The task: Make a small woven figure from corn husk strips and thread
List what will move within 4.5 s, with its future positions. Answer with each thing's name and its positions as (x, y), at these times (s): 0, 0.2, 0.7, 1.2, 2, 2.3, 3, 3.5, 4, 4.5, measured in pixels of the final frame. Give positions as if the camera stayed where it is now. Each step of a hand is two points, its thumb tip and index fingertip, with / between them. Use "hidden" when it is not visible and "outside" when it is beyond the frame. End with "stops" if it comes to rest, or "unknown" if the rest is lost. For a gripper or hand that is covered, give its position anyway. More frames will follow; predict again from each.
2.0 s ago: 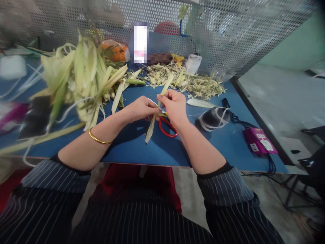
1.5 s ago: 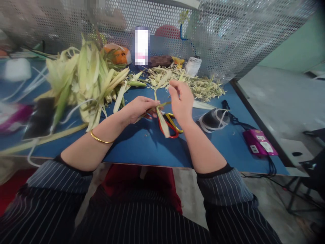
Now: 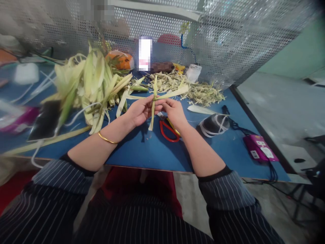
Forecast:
woven corn husk strips with thread: (154, 100) (154, 97) (156, 102) (166, 96) (169, 98) (163, 104) (162, 107) (164, 111) (156, 98) (156, 98)
left hand: (154, 97)/(159, 97) (155, 96)/(160, 96) (160, 100)/(159, 102) (146, 82)/(160, 96) (153, 100)/(163, 102) (165, 103)/(167, 102) (165, 108)/(165, 110) (166, 118)/(165, 122) (159, 101)/(159, 101) (158, 101)/(161, 102)
right hand: (161, 101)/(157, 104) (161, 102)/(158, 98) (163, 99)/(163, 102) (174, 91)/(174, 94) (174, 89)/(174, 94) (166, 96)/(166, 101) (166, 97)/(167, 102) (157, 103)/(161, 110) (154, 105)/(158, 114) (155, 108)/(158, 115)

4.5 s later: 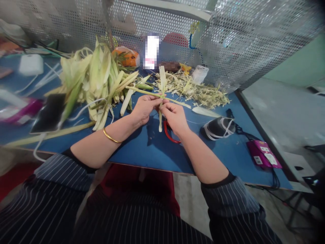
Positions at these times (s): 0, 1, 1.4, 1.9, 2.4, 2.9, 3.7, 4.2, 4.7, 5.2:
woven corn husk strips with thread: (162, 98) (158, 101) (170, 114) (158, 100) (155, 102) (157, 100) (155, 99) (162, 103) (157, 100) (162, 102)
left hand: (164, 101)/(167, 102) (163, 99)/(162, 100) (173, 122)/(168, 126) (158, 99)/(158, 104) (159, 98)/(157, 104) (163, 96)/(162, 104) (163, 102)/(161, 102) (164, 104)/(165, 104) (161, 100)/(160, 98) (164, 107)/(166, 107)
right hand: (161, 108)/(163, 115) (183, 93)/(185, 96) (161, 104)/(164, 106) (166, 103)/(163, 105) (160, 107)/(159, 110) (162, 106)/(160, 109) (155, 111)/(152, 112) (167, 104)/(167, 105) (165, 104)/(164, 105) (165, 101)/(165, 104)

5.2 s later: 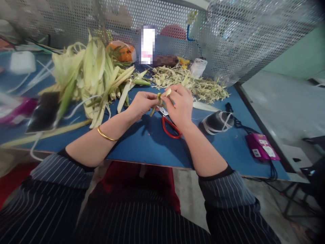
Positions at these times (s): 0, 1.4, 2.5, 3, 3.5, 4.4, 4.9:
woven corn husk strips with thread: (159, 97) (160, 97) (162, 100) (162, 100) (167, 108) (168, 112) (154, 95)
left hand: (162, 102)/(163, 103) (162, 101)/(163, 100) (161, 103)/(159, 101) (162, 105)/(159, 101) (167, 114)/(167, 109) (171, 115)/(167, 122) (157, 94)/(159, 96)
right hand: (162, 96)/(163, 99) (168, 89)/(168, 94) (163, 98)/(166, 96) (161, 97)/(164, 96) (171, 93)/(172, 99) (178, 85)/(176, 93) (163, 95)/(164, 104)

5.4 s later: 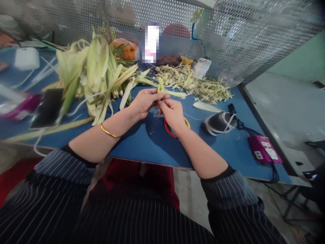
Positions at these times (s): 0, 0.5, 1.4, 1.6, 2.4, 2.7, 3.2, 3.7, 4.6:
woven corn husk strips with thread: (160, 91) (159, 90) (163, 102) (166, 103) (169, 108) (170, 106) (169, 110) (163, 88) (160, 87)
left hand: (167, 95)/(167, 97) (164, 91)/(162, 94) (172, 98)/(167, 105) (175, 97)/(171, 108) (171, 108)/(168, 113) (174, 105)/(165, 114) (172, 110)/(167, 117) (163, 90)/(165, 87) (160, 88)/(161, 85)
right hand: (158, 102)/(158, 112) (155, 100)/(158, 110) (173, 87)/(175, 97) (168, 89)/(171, 102) (178, 85)/(178, 92) (163, 95)/(168, 103) (168, 89)/(172, 101) (171, 92)/(169, 101) (168, 93)/(170, 97)

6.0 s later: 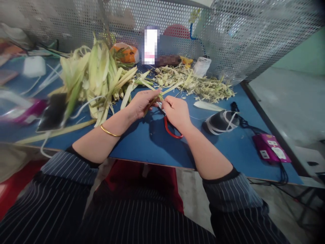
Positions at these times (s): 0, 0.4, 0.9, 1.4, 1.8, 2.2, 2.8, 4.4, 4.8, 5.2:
woven corn husk strips with thread: (159, 95) (158, 95) (163, 103) (165, 102) (161, 97) (159, 97) (167, 91) (162, 102) (168, 108) (168, 107)
left hand: (163, 92)/(161, 96) (162, 96)/(162, 93) (167, 104)/(165, 107) (168, 102)/(167, 104) (164, 95)/(164, 98) (163, 98)/(163, 100) (151, 74)/(158, 87) (166, 96)/(157, 103) (172, 105)/(172, 110) (170, 109)/(165, 115)
right hand: (163, 101)/(164, 110) (161, 100)/(164, 111) (166, 93)/(168, 99) (169, 92)/(169, 97) (164, 94)/(167, 103) (166, 100)/(167, 104) (175, 94)/(169, 94) (173, 93)/(167, 94) (175, 91)/(176, 76) (174, 88)/(176, 97)

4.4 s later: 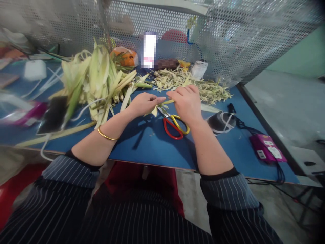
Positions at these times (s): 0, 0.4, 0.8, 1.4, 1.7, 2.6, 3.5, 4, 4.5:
woven corn husk strips with thread: (160, 104) (167, 110) (167, 109) (159, 97) (156, 99) (164, 111) (164, 106) (161, 99) (158, 96)
left hand: (165, 98)/(156, 105) (170, 107)/(171, 112) (169, 110)/(164, 116) (160, 99)/(158, 103) (162, 95)/(159, 102) (166, 115)/(165, 121) (164, 112)/(165, 110) (163, 103)/(162, 100) (160, 98)/(158, 98)
right hand: (172, 95)/(165, 96) (173, 93)/(174, 79) (172, 90)/(174, 99) (161, 102)/(161, 105) (157, 105)/(157, 109) (160, 98)/(165, 108) (159, 100)/(160, 105) (166, 97)/(164, 99) (163, 101)/(159, 102)

